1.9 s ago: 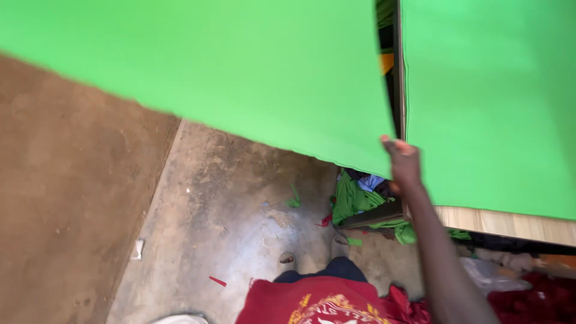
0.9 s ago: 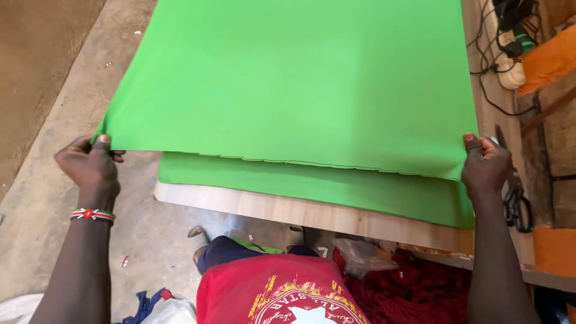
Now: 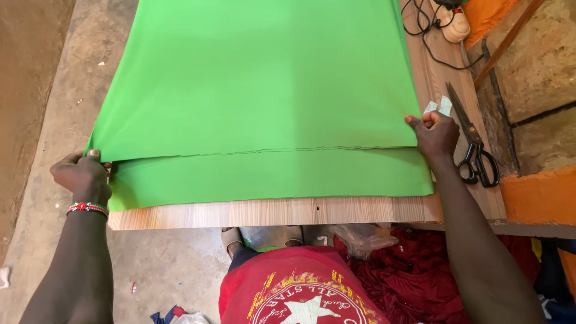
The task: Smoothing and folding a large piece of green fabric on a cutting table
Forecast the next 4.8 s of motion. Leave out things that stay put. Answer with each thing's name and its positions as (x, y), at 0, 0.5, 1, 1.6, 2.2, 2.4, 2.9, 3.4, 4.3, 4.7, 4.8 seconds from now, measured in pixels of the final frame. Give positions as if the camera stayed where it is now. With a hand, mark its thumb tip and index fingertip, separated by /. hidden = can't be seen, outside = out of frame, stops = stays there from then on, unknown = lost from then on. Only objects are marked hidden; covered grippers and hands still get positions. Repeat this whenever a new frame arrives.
large green fabric sheet: (263, 76) (269, 81) (269, 92) (270, 100) (272, 105) (272, 108) (274, 110) stops
left hand: (97, 153)/(95, 153) (107, 165)/(106, 166) (111, 176)/(105, 185) (107, 191)/(104, 186) (106, 202)/(104, 198) (106, 204)/(104, 199) (109, 210)/(102, 201) (102, 221)/(101, 202) (107, 208)/(104, 202) (107, 214)/(103, 204) (106, 215)/(102, 205)
right hand: (407, 116)/(420, 127) (413, 137)/(424, 140) (421, 149)/(431, 149) (425, 166)/(435, 165) (430, 171)/(443, 171) (430, 173)/(445, 173) (434, 173)/(451, 178) (435, 175)/(451, 178) (432, 174)/(446, 179) (437, 177)/(436, 173) (438, 178)/(433, 171)

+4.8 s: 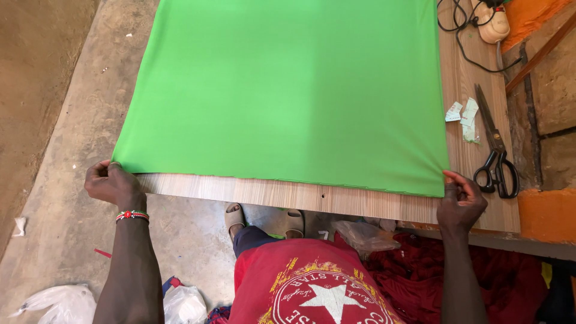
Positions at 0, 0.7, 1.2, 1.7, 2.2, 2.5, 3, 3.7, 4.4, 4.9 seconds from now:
large green fabric sheet: (292, 92) (294, 89) (294, 88) (281, 76) (289, 62) (286, 58) (285, 63) (278, 69) (284, 81) (287, 74)
left hand: (115, 173)/(113, 163) (118, 168)/(104, 149) (293, 130)/(272, 97) (294, 129)/(272, 100) (296, 128)/(274, 99) (295, 128)/(274, 99) (295, 127)/(273, 99) (288, 126)/(268, 97) (288, 127)/(267, 97) (287, 63)/(266, 41)
right hand: (451, 180)/(447, 172) (450, 189)/(436, 173) (451, 187)/(438, 173) (359, 135)/(372, 115) (403, 138)/(431, 122) (404, 138)/(433, 124) (403, 140)/(432, 125) (304, 138)/(327, 112) stops

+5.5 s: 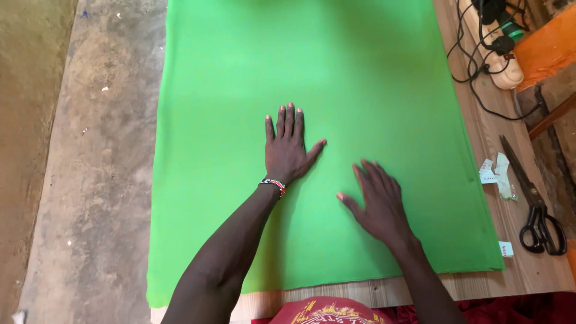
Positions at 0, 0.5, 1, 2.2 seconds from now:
large green fabric sheet: (311, 144) (312, 143) (300, 131) (307, 136)
right hand: (341, 197)/(354, 166) (388, 123)/(405, 104) (447, 120)/(463, 114) (427, 132)/(446, 116)

